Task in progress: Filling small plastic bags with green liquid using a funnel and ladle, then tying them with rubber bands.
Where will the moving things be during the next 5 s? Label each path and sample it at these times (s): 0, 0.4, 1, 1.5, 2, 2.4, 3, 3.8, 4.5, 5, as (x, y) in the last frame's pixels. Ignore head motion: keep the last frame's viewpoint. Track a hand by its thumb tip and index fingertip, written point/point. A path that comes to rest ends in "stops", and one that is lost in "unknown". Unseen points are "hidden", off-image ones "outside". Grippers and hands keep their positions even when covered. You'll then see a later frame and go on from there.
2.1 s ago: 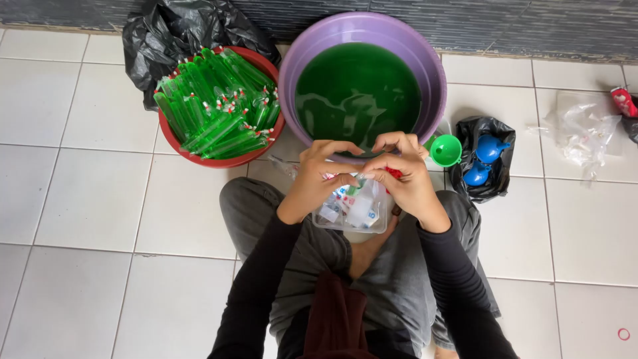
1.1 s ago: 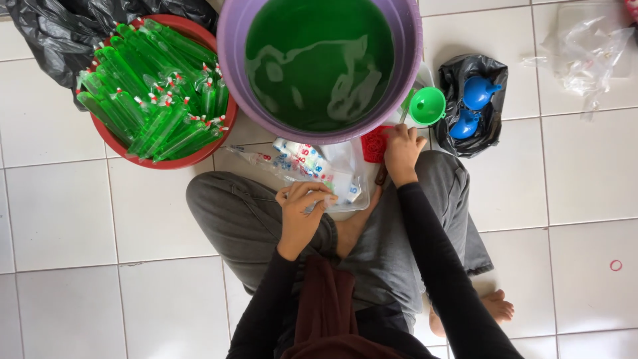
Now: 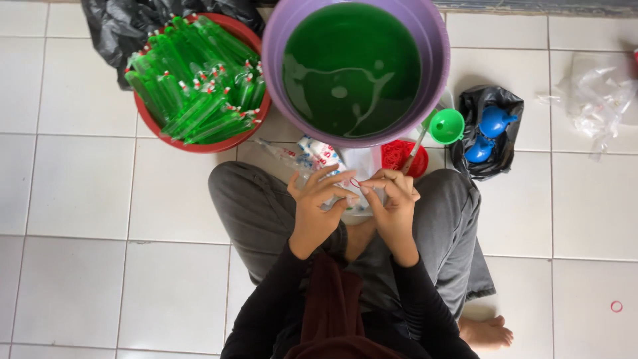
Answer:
clear plastic tube bag for green liquid: (350, 198) (338, 200) (362, 164) (404, 222) (405, 179) (360, 256) (376, 212) (341, 187) (337, 188) (336, 185)
red rubber band: (355, 183) (356, 199) (403, 219) (402, 217) (401, 215) hidden hidden hidden hidden hidden
left hand: (358, 196)/(356, 200) (358, 205)/(353, 205) (368, 150)/(364, 164) (398, 227)/(382, 216) (425, 176)/(408, 169) (408, 236)/(388, 220) (389, 215)/(371, 202) (346, 168)/(343, 169) (359, 180)/(352, 183) (355, 184)/(347, 185)
right hand: (363, 188)/(364, 183) (367, 194)/(363, 199) (418, 249)/(408, 259) (418, 156)/(408, 166) (386, 252)/(374, 239) (388, 184)/(382, 173) (398, 130)/(389, 126) (336, 194)/(335, 175) (338, 188)/(338, 185) (337, 192)/(339, 196)

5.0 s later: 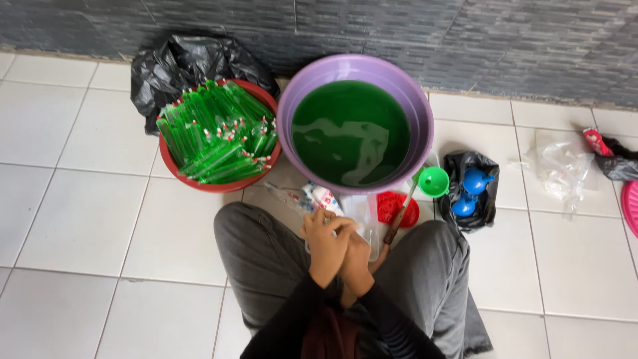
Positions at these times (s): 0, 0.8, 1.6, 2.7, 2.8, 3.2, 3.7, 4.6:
clear plastic tube bag for green liquid: (339, 227) (336, 223) (339, 211) (360, 210) (360, 200) (361, 203) (361, 214) (271, 148)
red rubber band: hidden hidden (360, 220) (371, 215) (373, 216) (369, 209) (363, 201) (284, 127)
left hand: (357, 226)/(350, 228) (318, 206)/(322, 215) (354, 206)/(352, 208) (362, 212)/(363, 219) (369, 217)/(372, 223) (365, 209)/(373, 216) (353, 204)/(346, 189) (258, 178)/(255, 172)
right hand: (338, 238)/(339, 242) (369, 224)/(359, 223) (348, 218)/(355, 220) (387, 208)/(394, 192) (379, 207)/(389, 189) (363, 197)/(374, 172) (360, 201)/(375, 181) (268, 157)/(280, 141)

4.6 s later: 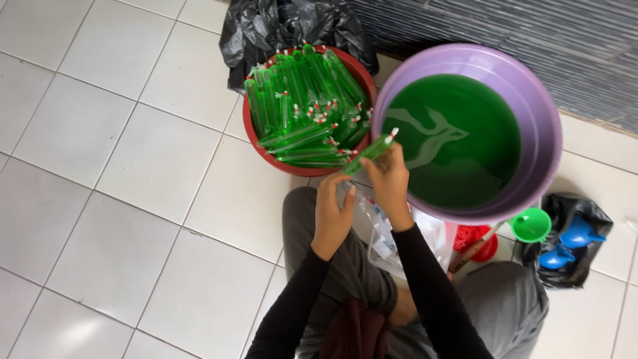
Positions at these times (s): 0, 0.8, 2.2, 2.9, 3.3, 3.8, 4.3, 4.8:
clear plastic tube bag for green liquid: (370, 154) (361, 113) hidden hidden hidden hidden hidden hidden
clear plastic tube bag for green liquid: hidden hidden (416, 267) (412, 279) (418, 255) (477, 246) (456, 232) (439, 229)
red rubber band: (393, 135) (361, 83) hidden hidden hidden hidden hidden hidden
green plastic funnel: (530, 225) (530, 225) (530, 225) (530, 225) (530, 225) (536, 222) (532, 237) (510, 236)
left hand: (352, 189)/(349, 179) (357, 200)/(354, 193) (424, 238)/(424, 249) (416, 272)/(425, 258) (427, 245)/(432, 235) (489, 237)/(487, 230) (459, 233)/(450, 226) (443, 235)/(435, 222)
right hand: (360, 159)/(379, 145) (386, 164)/(380, 158) (422, 271)/(423, 269) (429, 285)/(427, 282) (482, 265)/(479, 259) (533, 238)/(542, 240) (537, 269)/(539, 267) (515, 269)/(517, 270)

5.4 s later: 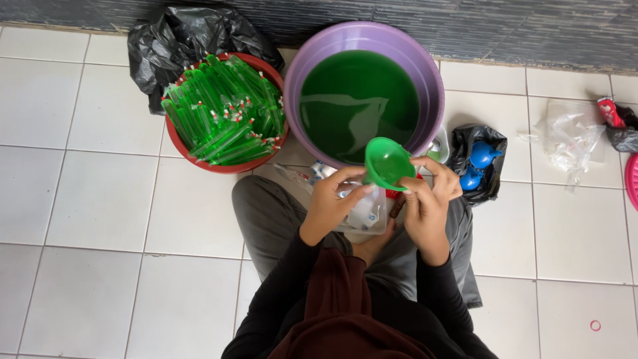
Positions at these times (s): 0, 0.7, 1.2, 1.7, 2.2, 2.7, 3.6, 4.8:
clear plastic tube bag for green liquid: (364, 197) hidden hidden hidden hidden (362, 163) hidden (357, 175)
green plastic funnel: (388, 165) (386, 176) (370, 173) (350, 180) (341, 180) (370, 126) (350, 155) (374, 135)
metal ladle with wooden handle: (399, 204) (411, 175) (435, 180) (407, 120) (401, 123) (410, 137) (396, 132) (439, 125)
left hand: (375, 186)/(368, 169) (378, 192)/(371, 162) (365, 190)/(355, 159) (348, 200)/(335, 166) (341, 197)/(328, 166) (366, 142)/(352, 111) (343, 168)/(330, 147) (373, 152)/(360, 116)
right hand: (405, 184)/(400, 185) (403, 187)/(422, 184) (424, 191)/(431, 191) (403, 141)/(411, 132) (420, 133)/(411, 135) (437, 167)/(428, 151) (407, 161)/(411, 152) (473, 129)/(458, 137)

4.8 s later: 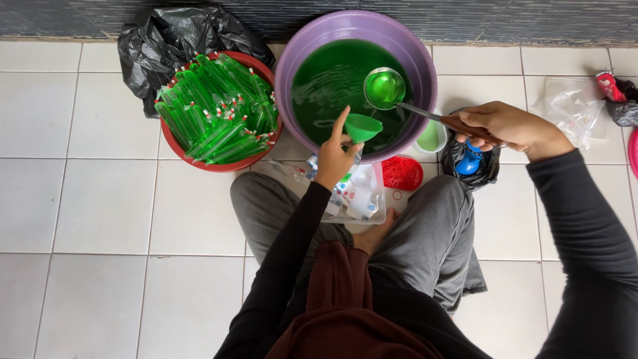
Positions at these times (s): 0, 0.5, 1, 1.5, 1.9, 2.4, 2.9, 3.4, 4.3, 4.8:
clear plastic tube bag for green liquid: (348, 170) (359, 156) (359, 157) (356, 156) (344, 161) (343, 160) (340, 161) (342, 163) (342, 162) (388, 156)
green plastic funnel: (362, 128) (373, 112) (370, 107) (356, 107) (349, 111) (339, 110) (333, 115) (350, 114) (349, 121) (399, 125)
metal ladle with wooden handle: (427, 114) (429, 114) (431, 104) (442, 101) (424, 114) (404, 124) (396, 133) (407, 114) (387, 141) (448, 145)
left hand: (362, 146)/(346, 109) (369, 127)/(354, 92) (367, 125)/(350, 90) (359, 124)/(338, 92) (351, 128)/(333, 97) (346, 127)/(319, 97) (341, 130)/(314, 101) (351, 131)/(332, 100) (355, 138)/(332, 103) (395, 141)/(382, 102)
right hand: (459, 115)/(446, 124) (467, 121)/(451, 132) (473, 117)/(454, 119) (481, 114)/(461, 121) (458, 126)/(439, 126) (427, 138)/(420, 134) (421, 145)/(414, 143) (445, 141)/(433, 131) (399, 169)/(400, 159) (432, 177)/(447, 166)

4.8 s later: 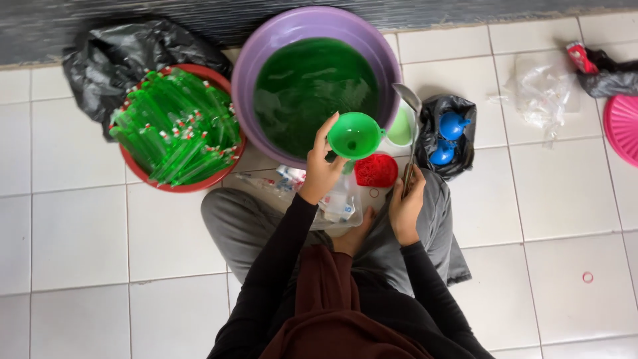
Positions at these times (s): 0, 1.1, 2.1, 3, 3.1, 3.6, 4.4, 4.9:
clear plastic tube bag for green liquid: (348, 168) hidden (323, 183) (299, 178) (296, 184) (329, 199) (354, 182) (351, 189)
green plastic funnel: (354, 136) (331, 184) (410, 133) (410, 138) stops
metal ladle with wooden handle: (414, 145) (376, 176) stops
left hand: (354, 151)/(334, 113) (324, 184)/(310, 159) (342, 179)/(341, 180) (303, 159)/(302, 157) (295, 169)/(292, 146) (345, 180)/(342, 174) (365, 183)/(354, 186) (360, 188)/(354, 192)
right hand: (403, 178)/(417, 165) (327, 213)/(342, 159) (398, 138)/(427, 130) (305, 165)/(306, 161) (306, 162)/(307, 160) (324, 170)/(323, 168) (395, 171)/(396, 175) (393, 166)/(393, 171)

